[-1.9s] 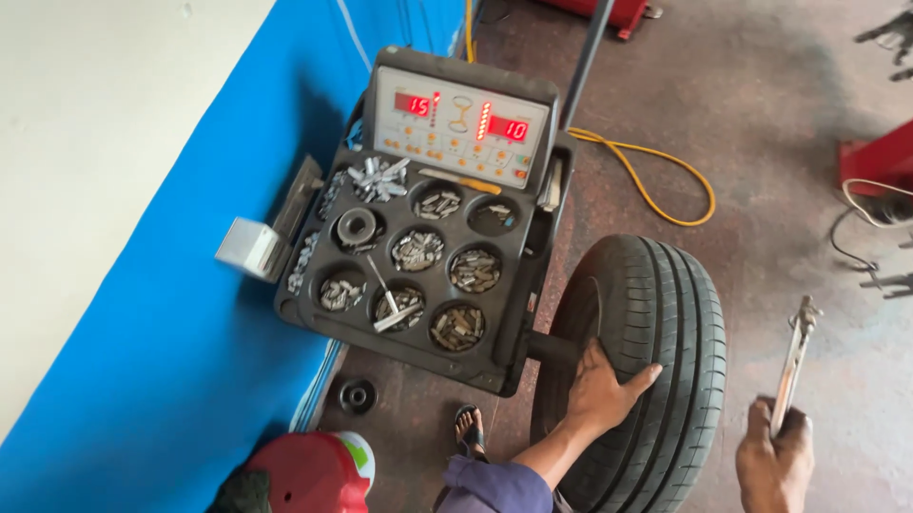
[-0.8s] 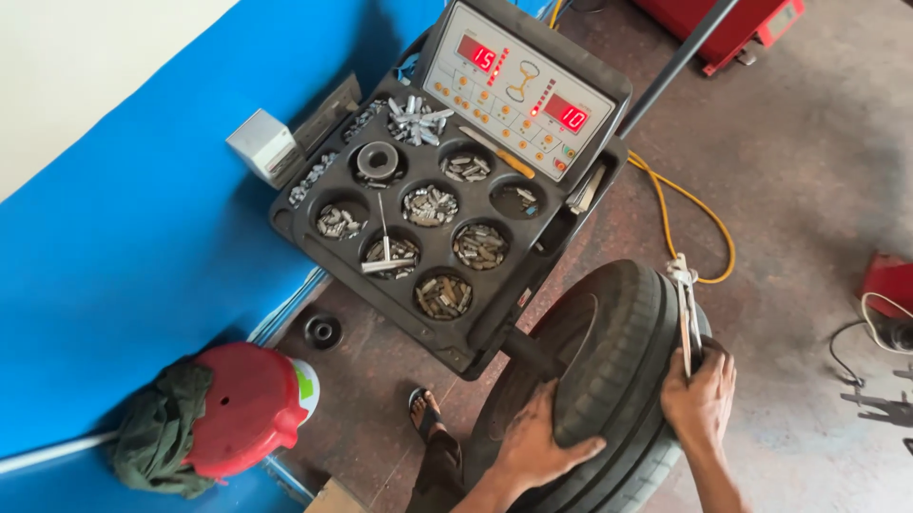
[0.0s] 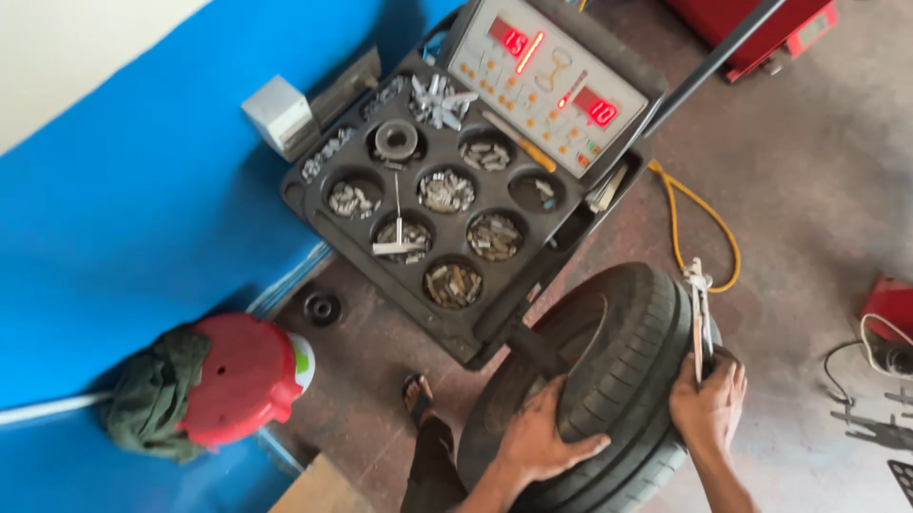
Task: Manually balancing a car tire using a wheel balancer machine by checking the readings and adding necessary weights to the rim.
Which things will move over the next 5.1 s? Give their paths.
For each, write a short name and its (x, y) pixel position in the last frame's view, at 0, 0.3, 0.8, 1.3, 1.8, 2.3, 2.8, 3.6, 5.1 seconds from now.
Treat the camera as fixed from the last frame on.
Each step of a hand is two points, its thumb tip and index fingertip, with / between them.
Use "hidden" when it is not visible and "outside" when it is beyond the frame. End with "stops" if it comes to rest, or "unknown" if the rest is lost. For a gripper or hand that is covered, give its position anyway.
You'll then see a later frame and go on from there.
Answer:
black car tire on steel rim: (588, 392) (578, 398) (588, 388) (590, 378) (591, 375) (589, 379) (586, 374) (600, 367) (593, 363)
silver wheel weight pliers: (699, 318) (687, 315) (688, 301) (679, 290) (682, 290) (675, 295) (676, 289) (673, 290) (557, 286)
small metal wheel weight: hidden hidden hidden hidden hidden hidden (462, 304) (500, 298) (541, 343)
left hand: (604, 440)/(559, 374) (597, 440)/(550, 374) (438, 314)/(437, 305) (435, 278)/(421, 261) (438, 271)/(428, 260) (440, 266)/(428, 265) (467, 300)/(458, 293) (487, 299)/(499, 295) (549, 340)/(531, 338)
right hand: (689, 352)/(710, 348) (681, 355)/(703, 349) (683, 344)/(700, 346) (673, 333)/(688, 333) (675, 333)/(690, 335) (671, 335)/(685, 333) (669, 332)/(686, 330) (667, 331)/(682, 329) (566, 270)/(555, 273)

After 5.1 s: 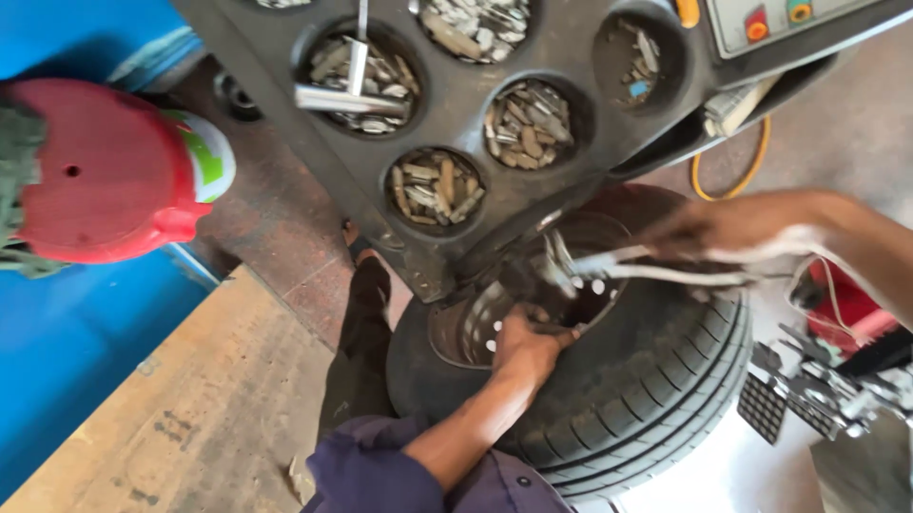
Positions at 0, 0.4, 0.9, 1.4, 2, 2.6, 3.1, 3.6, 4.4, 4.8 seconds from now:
black car tire on steel rim: (578, 342) (578, 342) (578, 342) (578, 342) (578, 342) (686, 455) hidden hidden hidden hidden
silver wheel weight pliers: (635, 271) (630, 282) (615, 273) (623, 227) (630, 273) (624, 45) (613, 113) hidden hidden hidden
small metal wheel weight: (559, 329) (555, 330) (532, 328) (522, 339) hidden hidden hidden hidden hidden hidden
left hand: (575, 333)/(546, 316) (566, 334)/(540, 316) (548, 329)/(524, 319) (534, 337)/(519, 330) (646, 329)/(626, 300) (620, 92)/(612, 41) (629, 278)/(630, 197) unknown
right hand: (655, 250)/(628, 243) (638, 267)/(617, 258) (658, 278)/(611, 265) (686, 278)/(630, 233) (679, 356)/(630, 265) outside unknown

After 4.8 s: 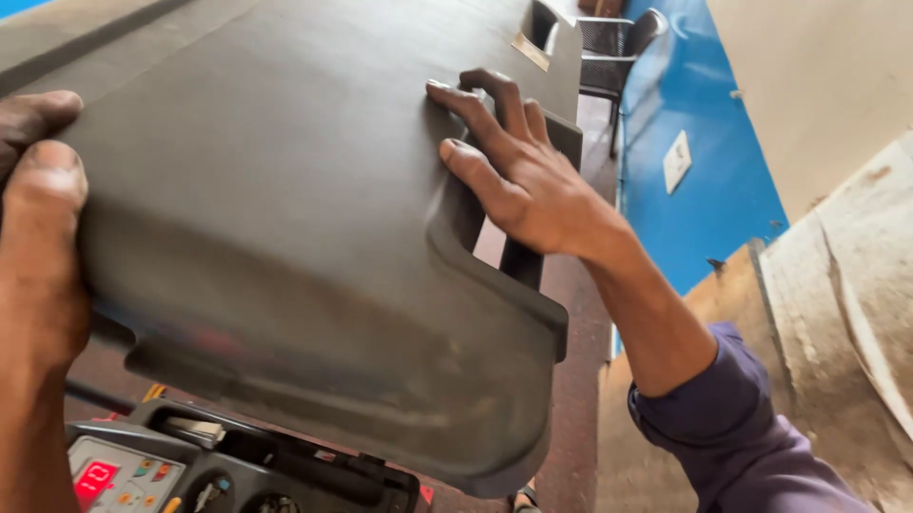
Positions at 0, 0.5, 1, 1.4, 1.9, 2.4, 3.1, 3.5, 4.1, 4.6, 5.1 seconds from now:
dark grey wheel balancer hood: (307, 214) (405, 237) (402, 239) (384, 258) (374, 263) (375, 280) (382, 279) (391, 274) (410, 290) (472, 280) (500, 276)
left hand: (67, 164)/(77, 110) (369, 275)/(316, 199) (478, 344)/(467, 297) (495, 389)/(487, 346) (490, 403)/(484, 364) (496, 394)/(484, 341) (497, 365)/(453, 317) (493, 357)/(450, 313) (507, 345)/(458, 309) (524, 343)/(455, 321) (522, 336)/(468, 308)
right hand: (456, 169)/(440, 113) (562, 259)/(561, 203) (636, 334)/(659, 285) (628, 367)/(648, 320) (582, 373)/(612, 323) (540, 391)/(555, 315) (545, 395)/(543, 324) (545, 385)/(544, 317) (564, 372)/(556, 310) (574, 367)/(561, 300) (574, 362)/(563, 295)

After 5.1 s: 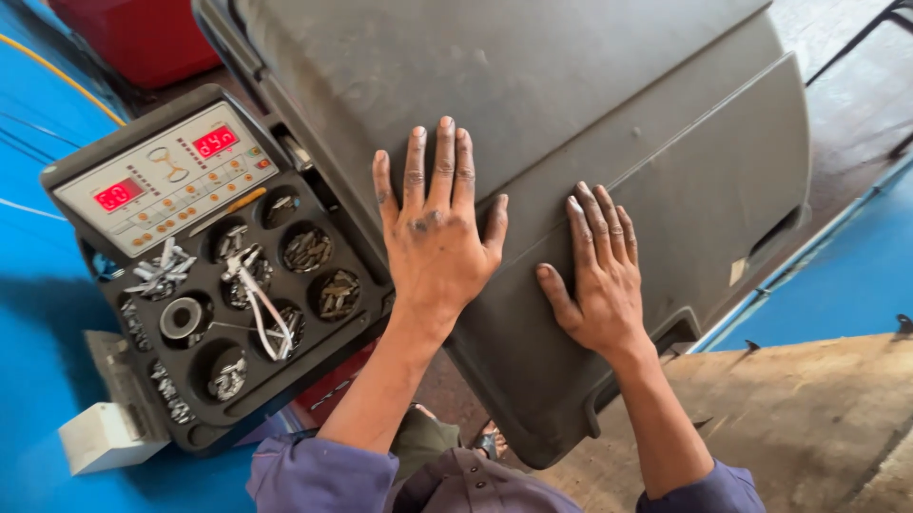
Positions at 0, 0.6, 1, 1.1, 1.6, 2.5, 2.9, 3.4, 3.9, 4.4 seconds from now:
dark grey wheel balancer hood: (535, 150) (552, 158) (558, 160) (560, 160) (559, 156) (556, 160) (551, 157) (554, 152) (556, 153) (560, 159)
left hand: (499, 197)/(458, 131) (499, 197)/(470, 133) (499, 196)/(474, 134) (497, 196)/(475, 134) (495, 195)/(475, 135) (491, 192)/(474, 132) (491, 188)/(477, 129) (495, 188)/(480, 130) stops
right hand: (541, 265)/(577, 196) (545, 261)/(585, 192) (548, 258)/(586, 189) (548, 258)/(585, 189) (547, 258)/(585, 191) (547, 255)/(583, 190) (546, 251)/(582, 187) (549, 250)/(583, 185) stops

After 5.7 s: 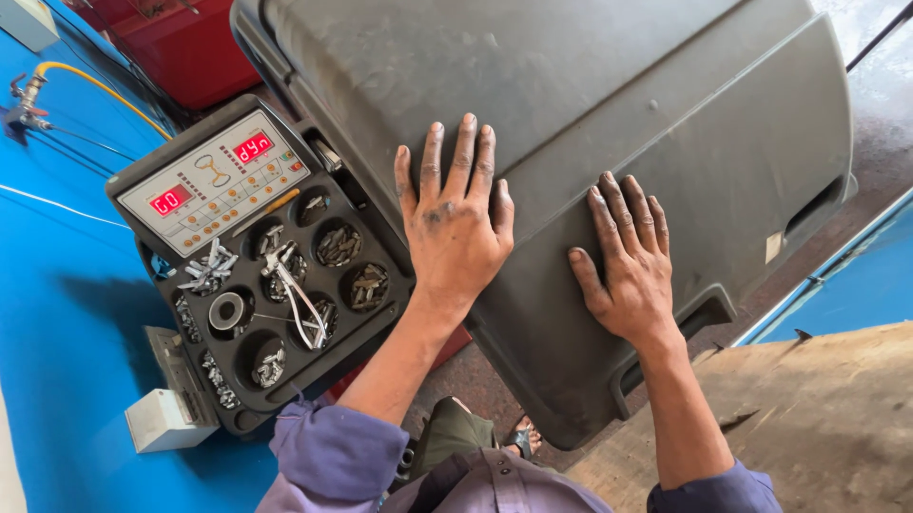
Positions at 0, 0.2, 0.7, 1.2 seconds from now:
left hand: (500, 184)/(485, 128) (511, 194)/(492, 132) (577, 295)/(570, 231) (599, 326)/(598, 263)
right hand: (575, 249)/(596, 188) (578, 259)/(597, 197) (607, 336)/(631, 272) (638, 389)/(655, 305)

